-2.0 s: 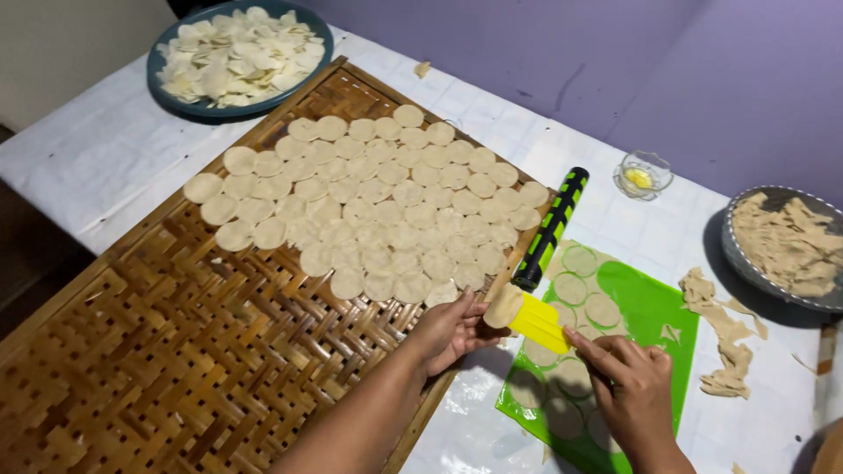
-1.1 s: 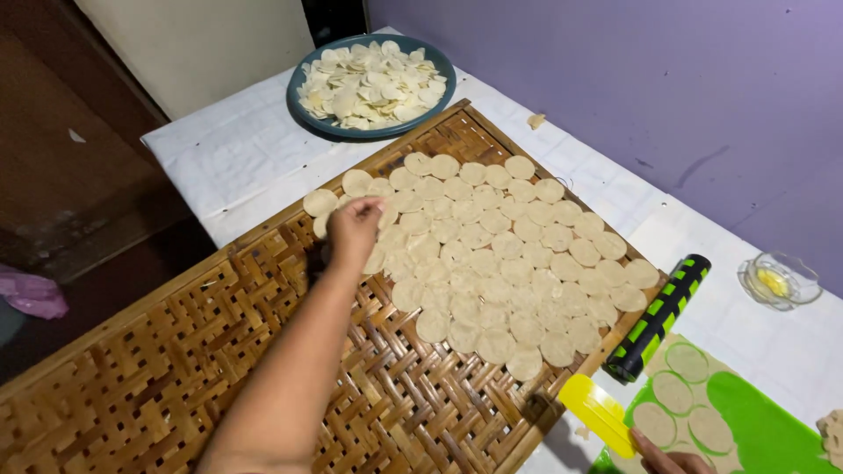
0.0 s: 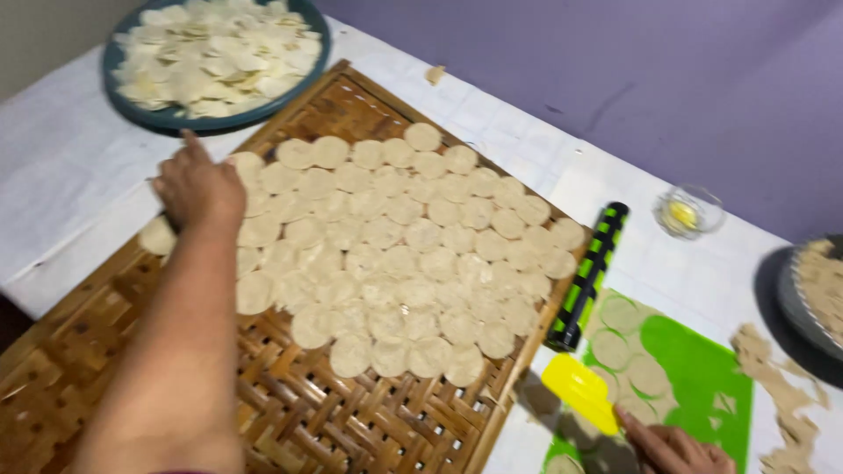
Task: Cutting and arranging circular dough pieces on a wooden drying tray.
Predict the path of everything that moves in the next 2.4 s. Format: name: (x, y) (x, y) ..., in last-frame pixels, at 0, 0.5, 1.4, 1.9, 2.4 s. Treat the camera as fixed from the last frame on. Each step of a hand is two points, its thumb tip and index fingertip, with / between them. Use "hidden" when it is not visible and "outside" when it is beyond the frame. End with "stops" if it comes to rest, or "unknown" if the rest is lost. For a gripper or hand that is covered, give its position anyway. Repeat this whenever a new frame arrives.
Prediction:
yellow spatula: (582, 394) (726, 463) outside outside outside
left hand: (232, 163)/(191, 139) (435, 391)/(432, 355) outside/(491, 469) stops
right hand: (646, 444)/(632, 411) outside outside outside outside

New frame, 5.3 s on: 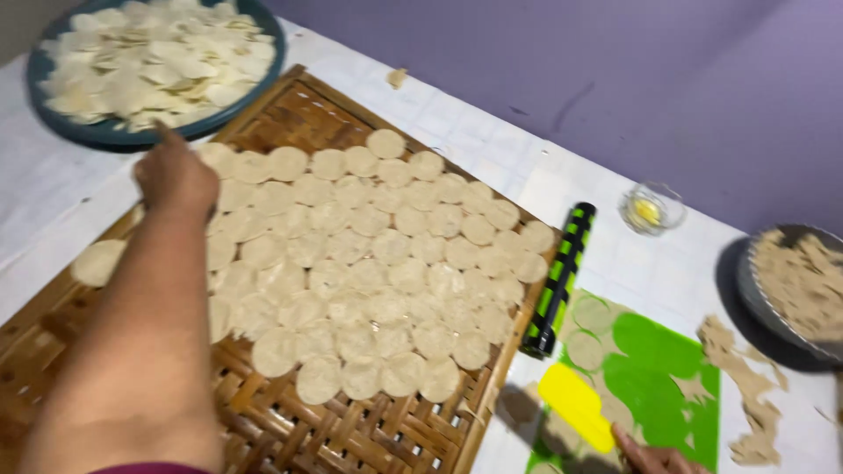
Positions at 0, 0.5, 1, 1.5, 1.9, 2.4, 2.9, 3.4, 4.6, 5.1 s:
yellow spatula: (578, 408) (705, 465) outside outside outside outside outside outside hidden hidden
round dough piece: (611, 429) (611, 429) (611, 429) (611, 429) (611, 429) (611, 429) (614, 442) (528, 457) (368, 125) (357, 133)
left hand: (195, 157)/(156, 125) (394, 344)/(384, 301) outside outside outside outside outside (502, 468)/(508, 456) (357, 118)/(360, 110) (339, 131)/(345, 127)
right hand: (645, 458)/(639, 431) outside outside outside outside outside outside outside unknown

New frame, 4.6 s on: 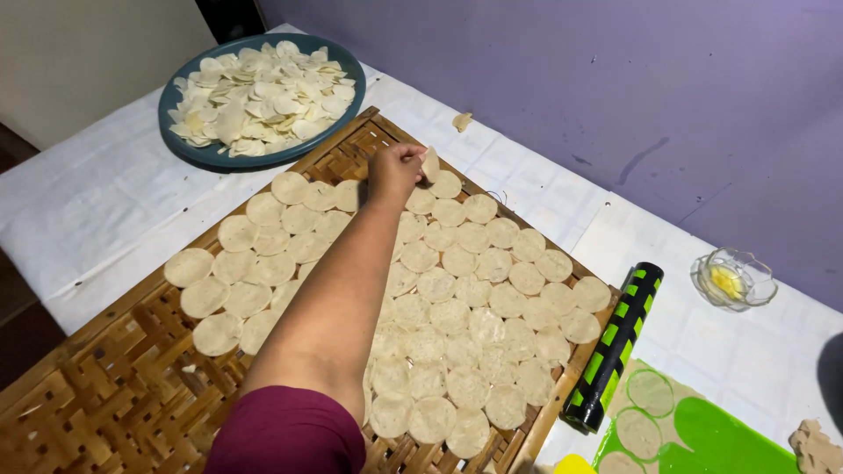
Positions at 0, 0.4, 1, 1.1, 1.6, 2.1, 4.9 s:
round dough piece: (429, 165) (419, 171) (409, 173) stops
round dough piece: outside outside outside outside outside outside (369, 178)
left hand: (420, 158)/(424, 151) (403, 168)/(409, 164) (425, 213)/(418, 174) (449, 257)/(447, 216) outside outside (422, 252)/(414, 209)

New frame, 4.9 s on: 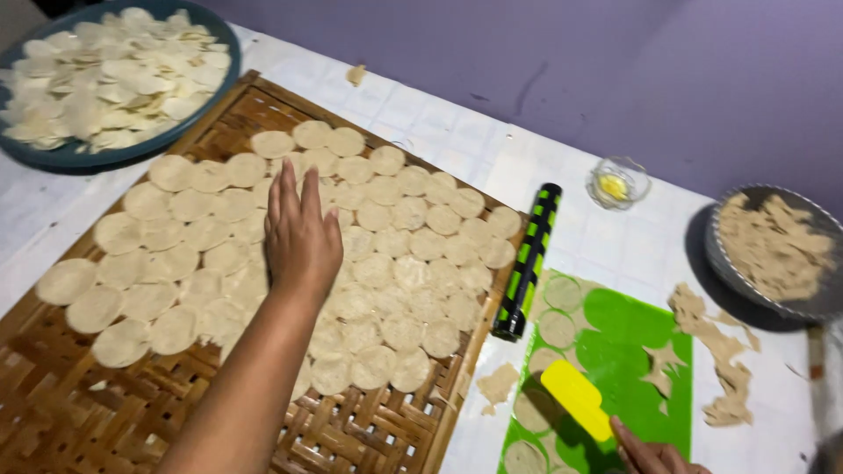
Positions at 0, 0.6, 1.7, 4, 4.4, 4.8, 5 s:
yellow spatula: (578, 400) outside outside hidden (611, 421) outside outside
round dough piece: outside outside outside (228, 154) (210, 165) stops
left hand: (331, 215)/(312, 173) outside/(475, 459) outside (202, 145)/(201, 145) (303, 244)/(274, 198) (450, 473)/(461, 430) outside
right hand: (626, 445)/(623, 424) outside outside unknown

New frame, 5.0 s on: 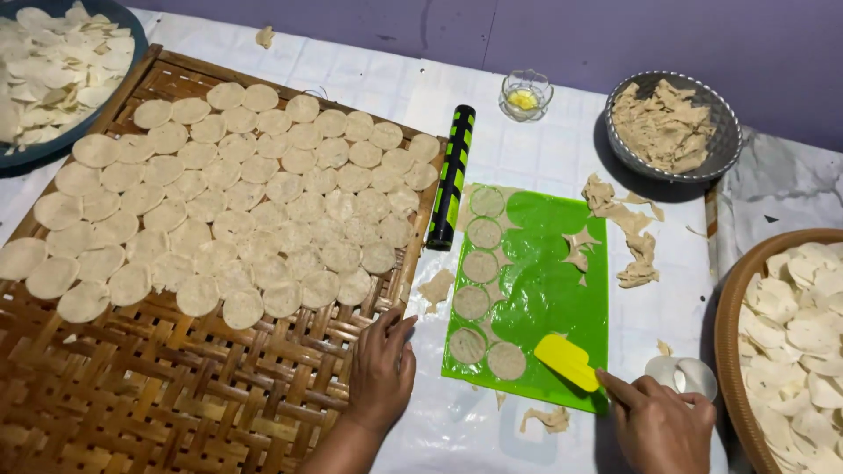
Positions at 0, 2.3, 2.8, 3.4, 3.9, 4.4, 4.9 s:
yellow spatula: (569, 362) hidden hidden (541, 300) (534, 351) (544, 314) (544, 265)
round dough piece: (506, 359) (114, 112) (102, 121) (83, 136) stops
small dough scrap: hidden hidden hidden (501, 268) (501, 268) (523, 291) (523, 249)
left hand: (408, 350)/(412, 319) (107, 107)/(103, 99) (100, 119)/(105, 119) (263, 238)/(254, 211) (391, 375)/(399, 354) (389, 377)/(397, 358) (388, 378)/(396, 361)

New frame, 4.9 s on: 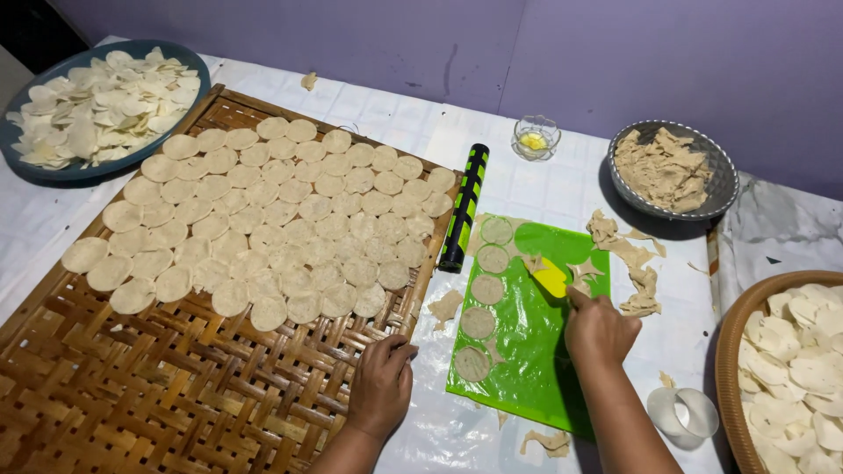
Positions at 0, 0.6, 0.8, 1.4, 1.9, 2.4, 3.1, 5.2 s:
yellow spatula: (551, 278) (536, 240) (535, 224) (599, 298) (540, 341) (517, 320) (466, 312) (551, 270)
round dough piece: (487, 288) (487, 288) (487, 288) (487, 288) (487, 288) (487, 288) (433, 298) (243, 114)
small dough scrap: (532, 263) (523, 229) (525, 210) (588, 272) stops
left hand: (405, 367)/(414, 351) (405, 366)/(412, 350) (404, 365)/(412, 350) (405, 364)/(414, 351) (405, 365)/(414, 352) (405, 364)/(414, 353) (406, 302)/(419, 307) (268, 133)/(234, 106)
right hand: (575, 310)/(573, 291) (556, 268)/(554, 247) (553, 254)/(553, 239) (608, 336)/(599, 347) (580, 395)/(566, 361) (554, 350)/(544, 331) (510, 350)/(491, 322) (582, 302)/(579, 287)

